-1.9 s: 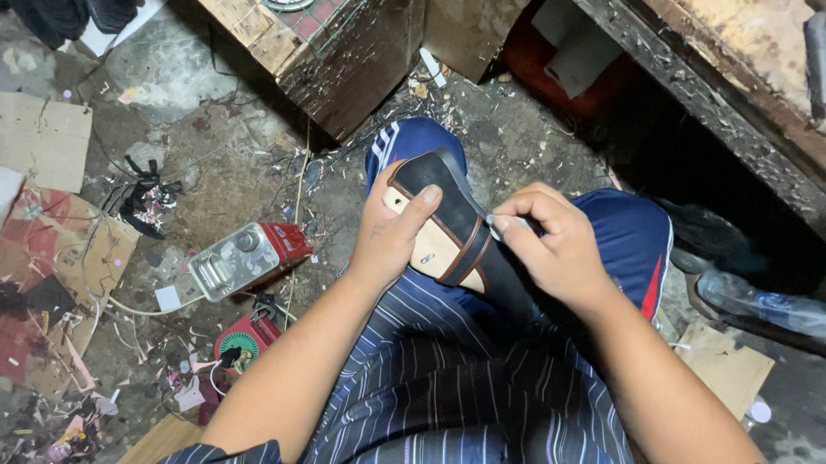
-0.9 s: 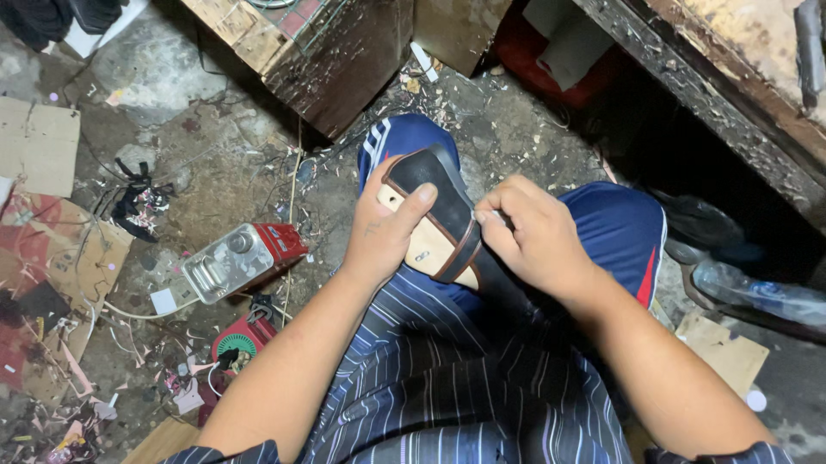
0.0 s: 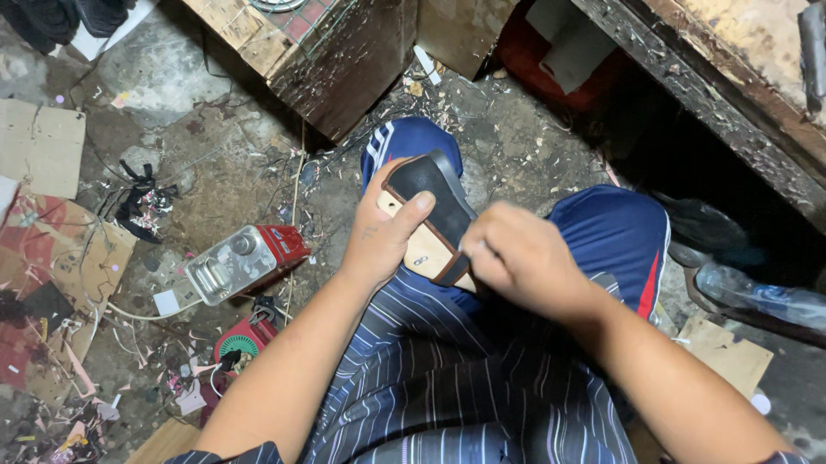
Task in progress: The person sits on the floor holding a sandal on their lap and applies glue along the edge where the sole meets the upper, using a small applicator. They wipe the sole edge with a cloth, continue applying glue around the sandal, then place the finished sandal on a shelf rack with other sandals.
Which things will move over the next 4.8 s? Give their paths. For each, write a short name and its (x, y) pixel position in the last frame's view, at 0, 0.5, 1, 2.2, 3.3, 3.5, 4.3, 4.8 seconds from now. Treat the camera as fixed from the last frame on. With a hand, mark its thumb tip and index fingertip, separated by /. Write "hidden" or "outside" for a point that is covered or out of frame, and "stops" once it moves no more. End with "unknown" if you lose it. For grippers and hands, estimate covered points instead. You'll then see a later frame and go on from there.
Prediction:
small pale grey cloth: (491, 225) (507, 229) (479, 237) hidden hidden hidden (475, 256) (467, 243)
right hand: (473, 247)/(477, 244) (493, 228)/(492, 225) (484, 244)/(489, 241) (480, 238)/(484, 233) (480, 235)/(481, 232) (481, 247)/(477, 243) (483, 266)/(481, 260) (475, 250)/(481, 246)

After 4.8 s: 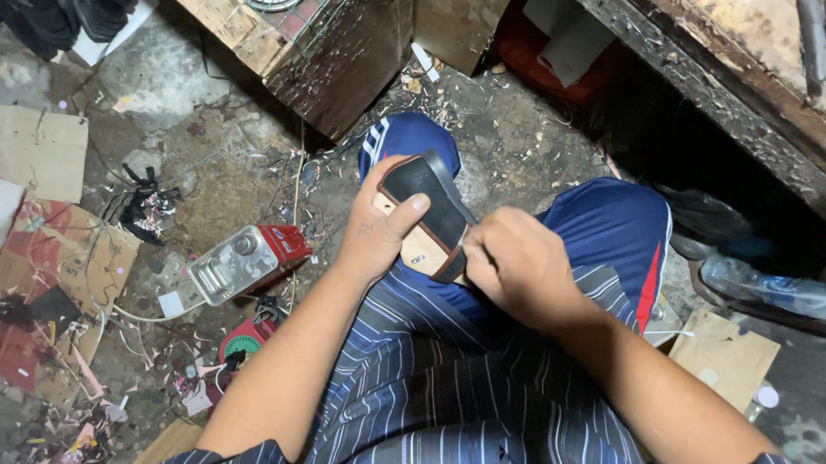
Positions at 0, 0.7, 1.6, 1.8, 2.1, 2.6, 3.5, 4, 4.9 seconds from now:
small pale grey cloth: (465, 237) (460, 242) (482, 239) (476, 237) (475, 226) (473, 227) (471, 232) (485, 228) (540, 210)
right hand: (473, 244)/(478, 240) (472, 244)/(475, 242) (491, 241)/(490, 240) (480, 236)/(482, 229) (472, 256)/(468, 238) (472, 242)/(475, 233) (474, 244)/(478, 235) (465, 279)/(460, 265) (466, 241)/(464, 229)

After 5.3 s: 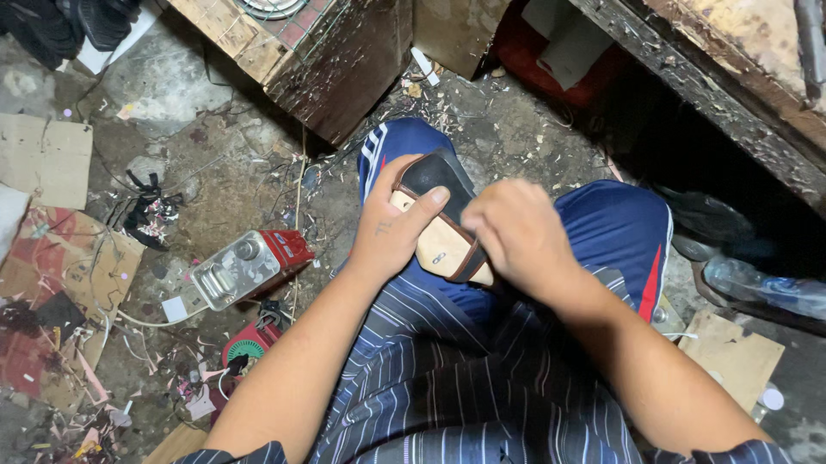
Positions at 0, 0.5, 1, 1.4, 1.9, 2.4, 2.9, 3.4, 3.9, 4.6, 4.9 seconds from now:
black loafer with brown strap: (454, 228) (458, 234) (423, 236) (409, 234) (425, 219) (420, 233) (430, 254) (444, 241) (492, 239) (507, 247) (507, 247)
small pale grey cloth: (525, 202) (508, 189) (516, 202) (444, 153) (466, 217) (449, 257) (510, 248) (528, 227) (570, 209) (549, 182) (574, 162)
left hand: (443, 195)/(429, 161) (431, 202)/(417, 162) (358, 261)/(341, 206) (404, 312)/(370, 222) (434, 308)/(388, 222) (426, 302)/(382, 221) (417, 332)/(394, 236) (444, 297)/(423, 210) (518, 260)/(515, 184) (546, 182)/(541, 196) (575, 199)/(572, 200)
right hand: (468, 220)/(475, 218) (517, 189)/(518, 185) (530, 166)/(525, 161) (456, 145)/(454, 132) (438, 272)/(428, 256) (461, 271)/(449, 258) (520, 242)/(513, 224) (564, 225)/(560, 220) (593, 189)/(586, 162) (562, 215)/(571, 196) (554, 215)/(559, 190)

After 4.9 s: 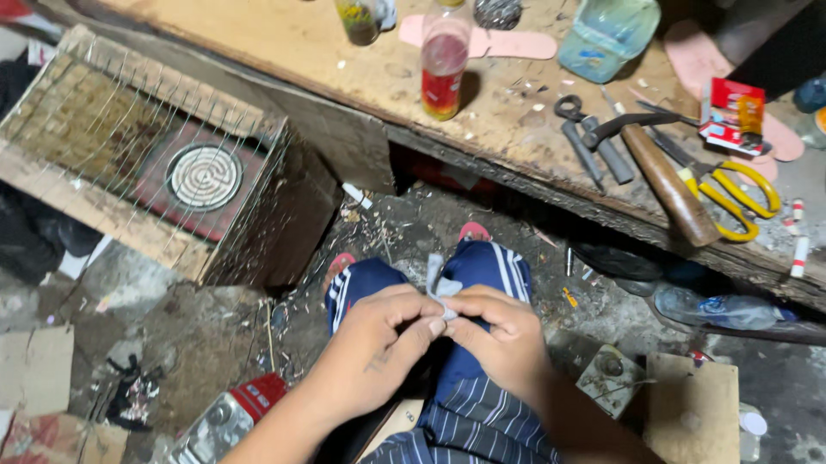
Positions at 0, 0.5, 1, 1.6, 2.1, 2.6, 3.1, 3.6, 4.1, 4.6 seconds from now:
black loafer with brown strap: (394, 412) (394, 412) (394, 412) (394, 412) (394, 412) (394, 412) (394, 412) (394, 412) (388, 392) (370, 377)
small pale grey cloth: (441, 286) (514, 320) (482, 327) (543, 284) (517, 292) (509, 292) (534, 281) (478, 312) (497, 322) (497, 360)
plastic bottle with yellow cap: (444, 59) (444, 59) (433, 51) (472, 208) (442, 190) (434, 188) (471, 170) (448, 66) (452, 89) hidden
left hand: (435, 325)/(438, 324) (493, 298)/(479, 281) (464, 61)/(436, 11) (485, 238)/(511, 181) (471, 214)/(502, 176) (465, 212)/(495, 178) (488, 191)/(492, 131) (487, 54)/(451, 21) (467, 316)/(439, 285) (358, 271)/(338, 258)
right hand: (450, 325)/(445, 305) (534, 293)/(540, 288) (484, 313)/(481, 282) (553, 259)/(560, 242) (528, 261)/(530, 247) (524, 257)/(523, 242) (547, 254)/(552, 238) (473, 289)/(471, 277) (510, 295)/(506, 283) (498, 334)/(494, 322)

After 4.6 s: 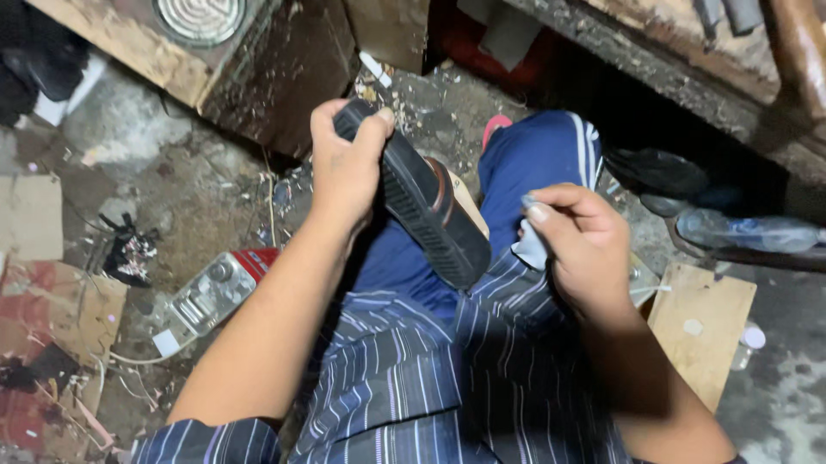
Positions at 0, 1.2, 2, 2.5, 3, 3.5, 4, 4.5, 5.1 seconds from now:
black loafer with brown strap: (419, 200) (401, 262) (402, 253) (403, 250) (400, 250) (415, 242) (423, 238) stops
small pale grey cloth: (530, 240) (459, 264) (464, 269) (462, 265) (470, 256) (478, 247) stops
left hand: (387, 119)/(362, 107) (358, 197)/(343, 200) (362, 196)/(342, 199) (366, 192)/(344, 198) (368, 191)/(342, 197) (386, 164)/(372, 159) (398, 156)/(371, 162) (394, 159)/(372, 164) (389, 164)/(372, 163)
right hand: (537, 212)/(535, 199) (451, 265)/(455, 261) (451, 271)/(455, 264) (450, 270)/(454, 261) (443, 264)/(447, 257) (466, 247)/(462, 242) (464, 247)/(467, 241) stops

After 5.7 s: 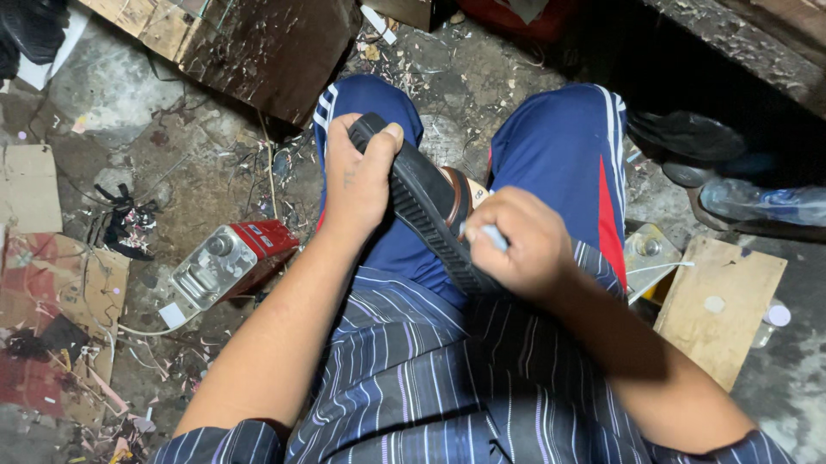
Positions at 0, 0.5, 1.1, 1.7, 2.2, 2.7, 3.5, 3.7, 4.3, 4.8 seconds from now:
small pale grey cloth: (492, 236) (504, 213) (487, 239) (491, 224) (490, 225) (509, 201) (483, 237) (479, 245) (491, 234) (491, 232)
left hand: (392, 129)/(375, 126) (388, 134)/(374, 127) (406, 124)/(372, 129) (405, 123)/(371, 127) (407, 122)/(371, 127) (395, 131)/(375, 124) stops
right hand: (475, 233)/(480, 227) (489, 213)/(489, 207) (478, 233)/(479, 227) (476, 225)/(484, 221) (473, 224)/(481, 220) (491, 199)/(494, 195) (472, 235)/(472, 233) stops

